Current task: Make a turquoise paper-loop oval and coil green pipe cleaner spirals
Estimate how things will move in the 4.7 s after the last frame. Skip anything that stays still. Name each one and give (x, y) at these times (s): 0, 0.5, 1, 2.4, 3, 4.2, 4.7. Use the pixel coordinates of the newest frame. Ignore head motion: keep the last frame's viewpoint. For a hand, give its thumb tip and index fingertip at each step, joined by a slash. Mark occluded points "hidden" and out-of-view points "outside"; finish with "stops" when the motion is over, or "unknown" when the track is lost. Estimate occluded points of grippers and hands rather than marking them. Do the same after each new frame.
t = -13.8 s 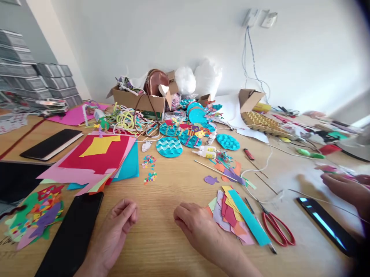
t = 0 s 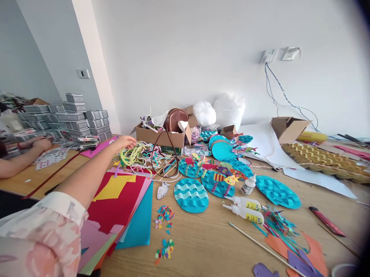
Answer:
light green pipe cleaner: hidden (123, 126) (191, 138) outside outside outside outside
left hand: (137, 138)/(138, 139) (120, 124)/(121, 123) (183, 137)/(188, 135) outside (212, 229)/(213, 249) (226, 224)/(224, 236) (214, 218)/(215, 230)

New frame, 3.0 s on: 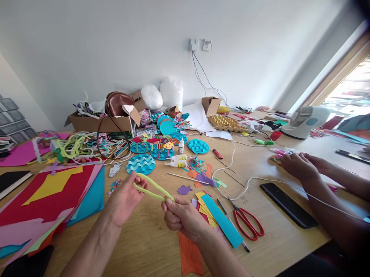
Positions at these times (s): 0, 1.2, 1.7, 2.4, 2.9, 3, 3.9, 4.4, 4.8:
light green pipe cleaner: (154, 187) (135, 187) (132, 186) (135, 187) (137, 182) (138, 182) (154, 184) (143, 222) (152, 210)
left hand: (137, 170)/(136, 179) (125, 155)/(130, 164) (121, 156)/(127, 164) (122, 159)/(126, 166) (129, 163)/(131, 161) (130, 163)/(131, 162) (139, 181)/(138, 182) (156, 188)/(161, 186) (151, 180)/(153, 184)
right hand: (167, 201)/(167, 212) (135, 193)/(135, 198) (140, 187)/(137, 190) (141, 197)/(143, 204) (148, 199)/(151, 206) (149, 199)/(151, 205) (172, 179)/(172, 187) (159, 185)/(160, 192) (149, 187)/(153, 185)

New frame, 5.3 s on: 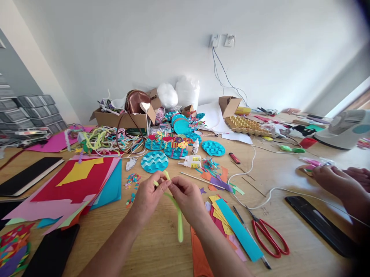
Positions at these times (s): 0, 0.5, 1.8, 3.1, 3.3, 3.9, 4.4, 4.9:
light green pipe cleaner: (178, 210) (172, 207) (182, 222) (173, 186) (200, 224) (202, 224) (203, 221) (202, 221)
left hand: (171, 180)/(168, 185) (169, 178)/(164, 182) (171, 182)/(169, 185) (166, 184)/(165, 186) (167, 189)/(171, 186) (167, 186)/(164, 195) (169, 187)/(169, 189) (168, 189)/(165, 199)
right hand: (167, 183)/(167, 191) (171, 182)/(167, 193) (167, 190)/(163, 194) (174, 190)/(176, 199) (173, 190)/(175, 199) (173, 194)/(176, 202) stops

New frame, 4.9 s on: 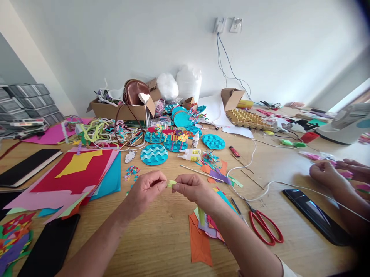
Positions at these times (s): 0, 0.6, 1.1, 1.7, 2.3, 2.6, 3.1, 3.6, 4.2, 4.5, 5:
light green pipe cleaner: (201, 212) (173, 183) (201, 210) (172, 175) (168, 178) (190, 224) (167, 177) (166, 174) stops
left hand: (167, 182)/(164, 191) (167, 178)/(167, 182) (170, 181)/(172, 182) (164, 170)/(170, 170) (169, 178)/(173, 180) (166, 178)/(169, 177) (154, 166)/(155, 167) (147, 162)/(145, 163) (147, 164)/(145, 166) (146, 165)/(145, 166) (144, 167)/(143, 168)
right hand: (172, 186)/(175, 194) (176, 184)/(180, 194) (172, 186)/(174, 193) (172, 178)/(172, 188) (168, 180)/(167, 191) (167, 183)/(162, 190) (177, 188)/(179, 194) (188, 181)/(186, 189) (185, 177)/(186, 180) (185, 178)/(188, 181) (187, 177)/(191, 178)

